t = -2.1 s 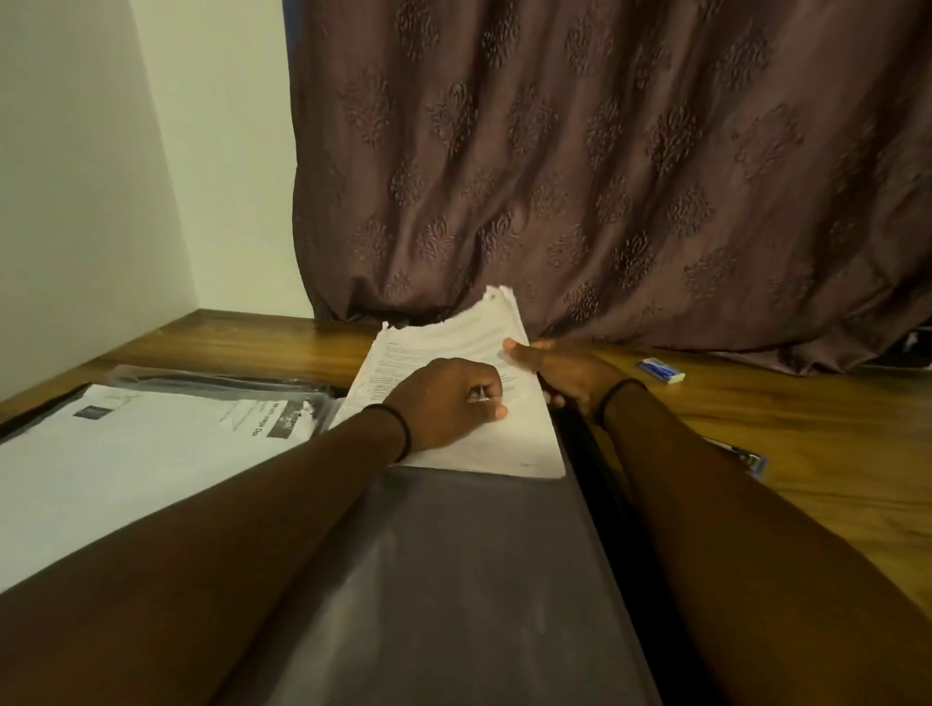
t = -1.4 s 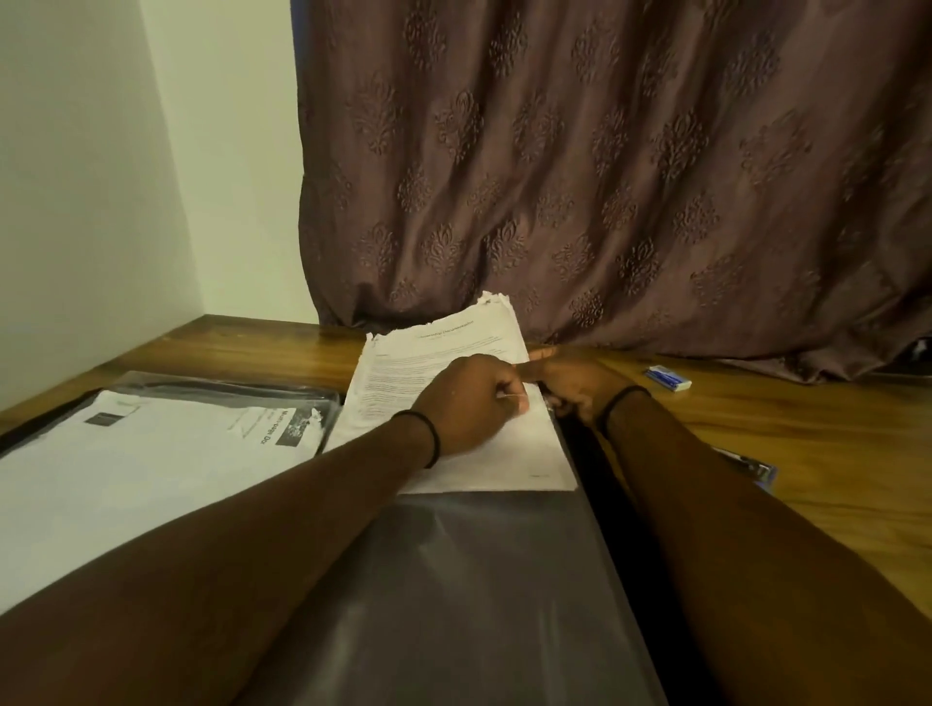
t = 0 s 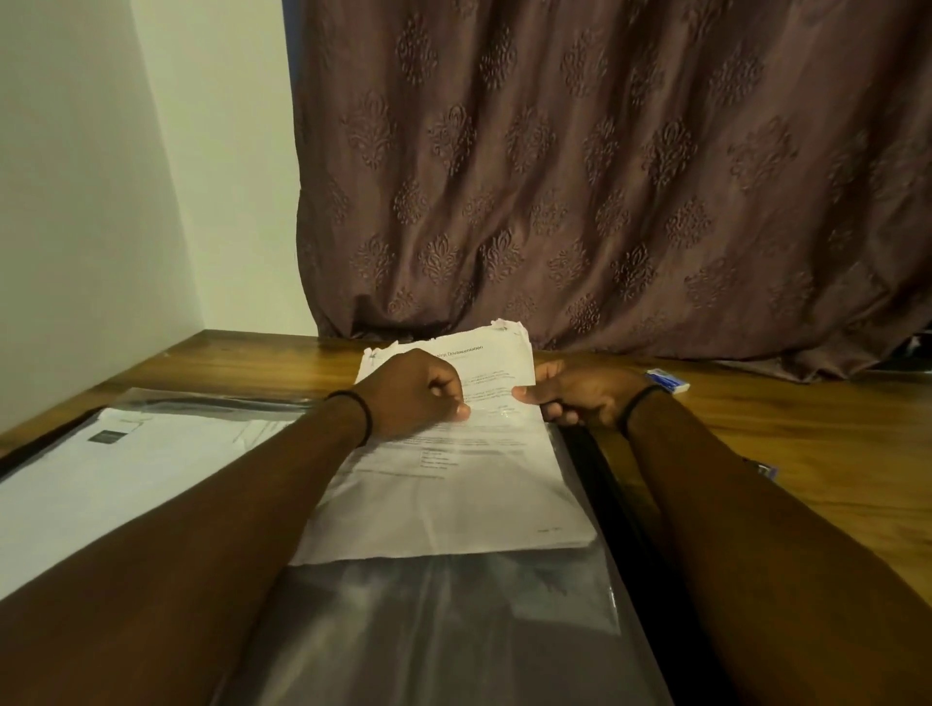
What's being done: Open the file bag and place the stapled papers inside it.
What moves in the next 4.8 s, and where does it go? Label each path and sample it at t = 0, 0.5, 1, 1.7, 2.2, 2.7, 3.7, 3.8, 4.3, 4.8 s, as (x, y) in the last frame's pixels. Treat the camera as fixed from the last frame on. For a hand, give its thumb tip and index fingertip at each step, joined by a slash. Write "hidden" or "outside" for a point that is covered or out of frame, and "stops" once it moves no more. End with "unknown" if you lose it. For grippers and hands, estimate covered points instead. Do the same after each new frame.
stapled white papers: (454, 444) (445, 452) (460, 458) (472, 466) (454, 462) (442, 466) (454, 483) (455, 490) (455, 519) (450, 581)
left hand: (469, 410)/(456, 414) (447, 420)/(428, 421) (527, 416)/(515, 423) (557, 420)/(543, 428) (478, 414)/(452, 424) (446, 412)/(435, 416) (475, 402)/(469, 413) (477, 401)/(469, 413) (475, 408)/(467, 415) (459, 387)/(457, 404)
right hand: (515, 392)/(500, 396) (505, 393)/(515, 409) (518, 401)/(553, 400) (526, 390)/(550, 396) (521, 392)/(524, 400) (515, 396)/(509, 402) (508, 392)/(500, 396) (511, 399)/(502, 401) (495, 397)/(501, 398) (507, 349)/(501, 383)

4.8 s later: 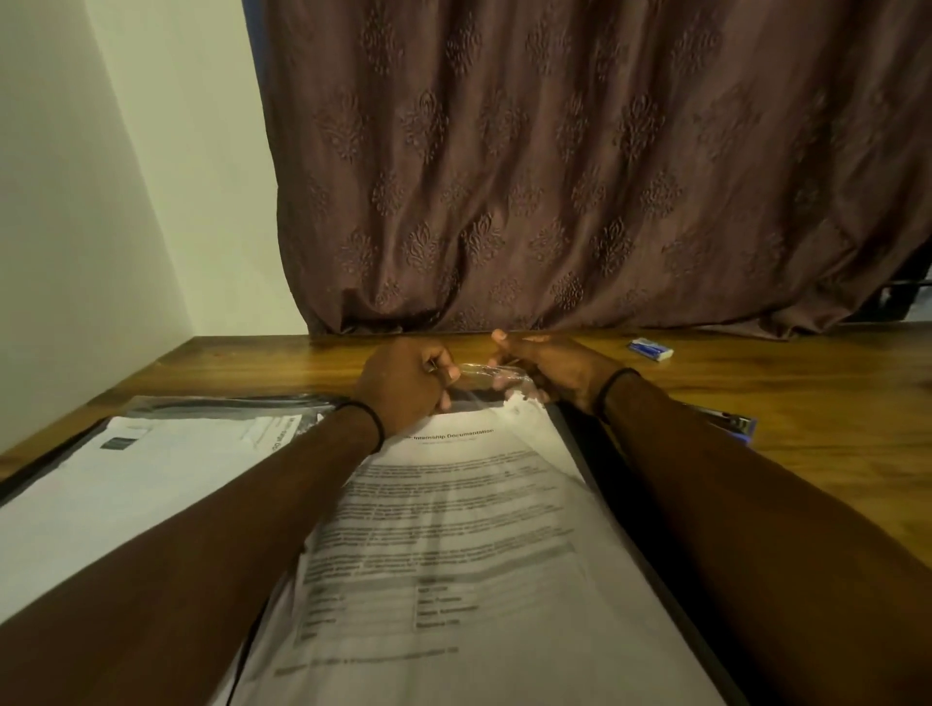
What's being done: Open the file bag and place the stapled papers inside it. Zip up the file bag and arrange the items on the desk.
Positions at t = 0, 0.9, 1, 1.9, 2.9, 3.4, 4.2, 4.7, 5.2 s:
stapled white papers: (459, 553) (387, 508) (272, 502) (142, 558) (97, 562) (58, 482) hidden hidden hidden
black zippered file bag: (277, 539) (277, 539) (277, 539) (277, 539) (255, 612) (197, 673) (444, 463) (389, 439) (348, 491)
left hand: (451, 370)/(452, 386) (333, 327)/(339, 404) (153, 259)/(240, 379) (74, 503)/outside outside outside (435, 448)/(402, 406) (333, 385)/(339, 390) (185, 522)/(181, 611)
right hand: (495, 330)/(492, 363) (471, 306)/(488, 331) (322, 261)/(304, 303) (150, 496)/(201, 442) (182, 501)/(186, 495) (174, 423)/(211, 435) (504, 443)/(520, 425) (442, 408)/(464, 397) (250, 548)/(302, 576)

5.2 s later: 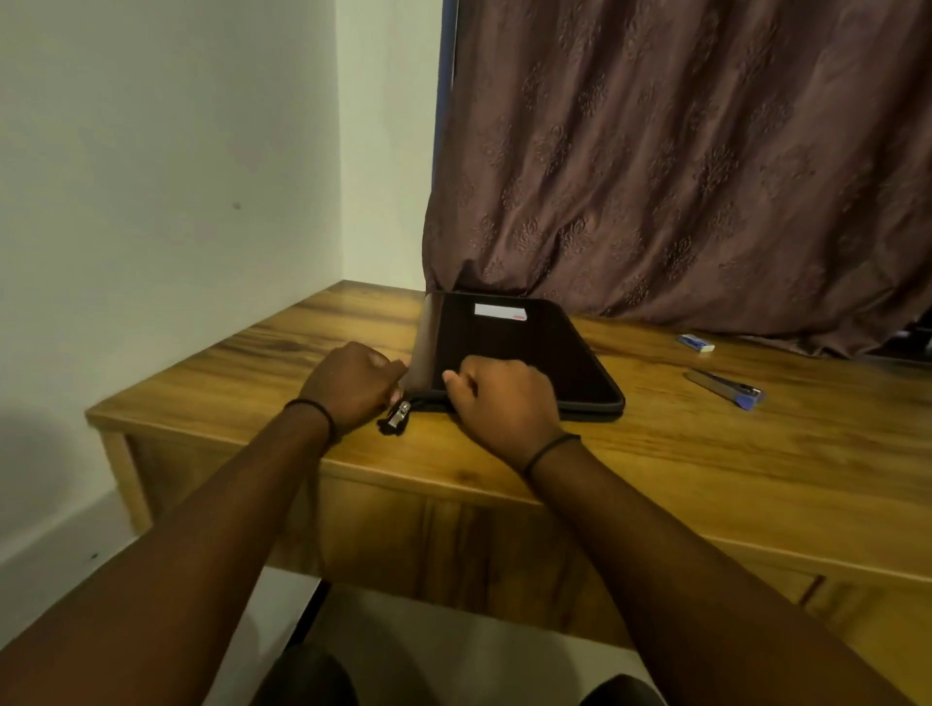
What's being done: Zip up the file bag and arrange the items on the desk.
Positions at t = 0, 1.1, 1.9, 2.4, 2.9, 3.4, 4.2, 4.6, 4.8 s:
black zippered file bag: (502, 349) (506, 361) (509, 357) (465, 349) (454, 342) (400, 347) (395, 342) (371, 340) (369, 341)
left hand: (405, 356)/(397, 401) (388, 431)/(404, 412) (398, 390)/(400, 396) (437, 379)/(418, 338) (474, 382)/(487, 357) (469, 416)/(440, 357) (467, 381)/(480, 346) (475, 405)/(484, 336) (500, 402)/(512, 359)
right hand: (447, 368)/(466, 394) (401, 407)/(409, 393) (467, 390)/(456, 386) (530, 408)/(532, 387) (550, 392)/(541, 386) (478, 393)/(476, 385) (539, 387)/(532, 392) (520, 391)/(520, 380) (529, 386)/(529, 380)

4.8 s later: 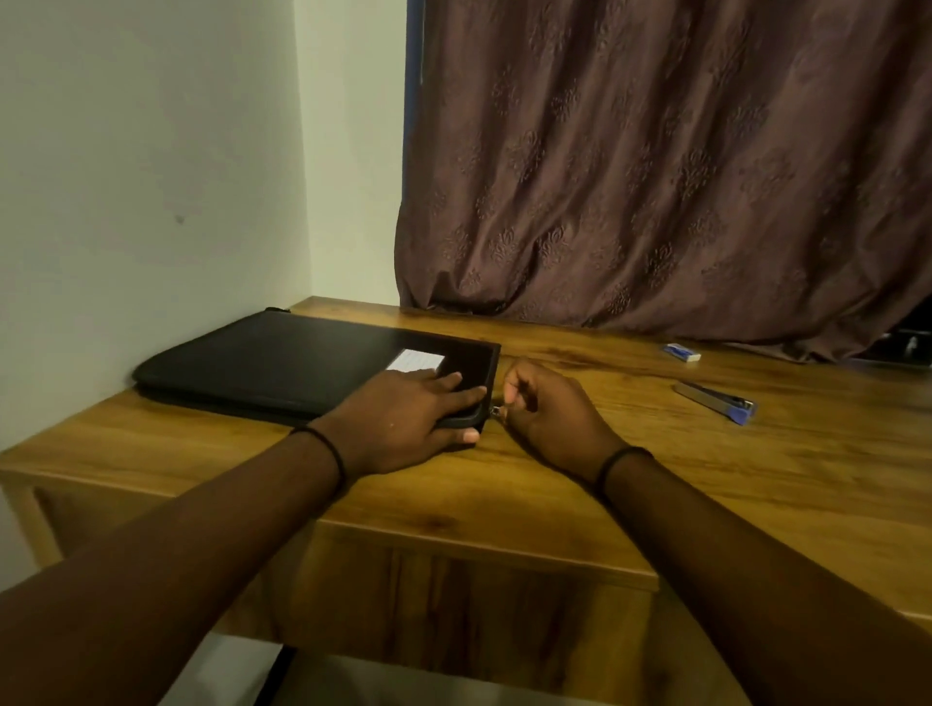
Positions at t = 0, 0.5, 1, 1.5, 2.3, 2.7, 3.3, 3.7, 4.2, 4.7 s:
black zippered file bag: (328, 367) (340, 368) (341, 369) (379, 363) (467, 393) (464, 392) (456, 391) (462, 398) stops
blue and silver stapler: (717, 402) (717, 402) (717, 402) (717, 402) (717, 402) (717, 402) (687, 390) (660, 390) (627, 390) (595, 390)
left hand: (476, 431)/(489, 381) (491, 423)/(505, 373) (431, 320)/(433, 345) (407, 363)/(365, 371) (447, 371)/(391, 352) (438, 376)/(383, 359) (554, 383)/(528, 360) (557, 381)/(529, 357) (540, 376)/(518, 351) (533, 354)/(514, 333)
right hand: (509, 410)/(507, 404) (516, 351)/(514, 349) (490, 337)/(491, 348) (485, 388)/(466, 362) (514, 360)/(535, 360) (502, 374)/(534, 358) (692, 398)/(702, 386) (649, 392)/(654, 394) (584, 376)/(595, 384) (661, 360)/(671, 355)

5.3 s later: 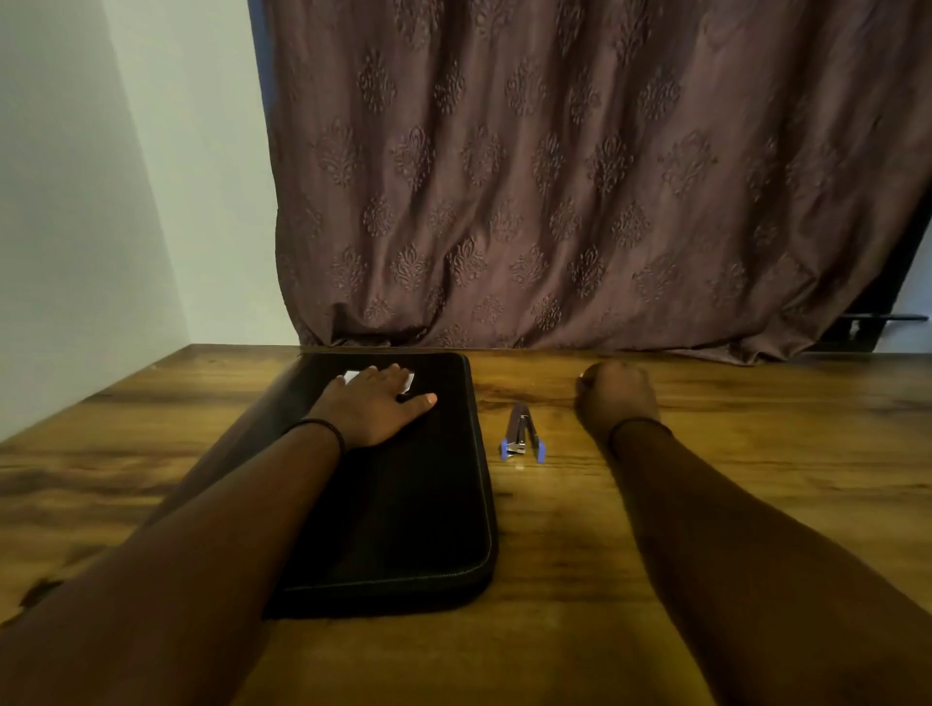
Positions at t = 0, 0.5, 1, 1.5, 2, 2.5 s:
blue and silver stapler: (521, 435) (521, 435) (505, 435) (497, 428) stops
small blue and white staple box: (585, 378) (557, 422) (546, 425) (535, 427) (525, 429) (516, 431)
left hand: (434, 394)/(409, 364) (415, 420)/(395, 390) (376, 436)/(331, 404) (374, 432)/(333, 397) (370, 434)/(331, 397) (364, 423)/(326, 385)
right hand: (587, 383)/(590, 388) (559, 420)/(564, 437) (498, 440)/(508, 450) (516, 413)/(518, 425) (538, 436)/(528, 434) (528, 431)/(527, 430)

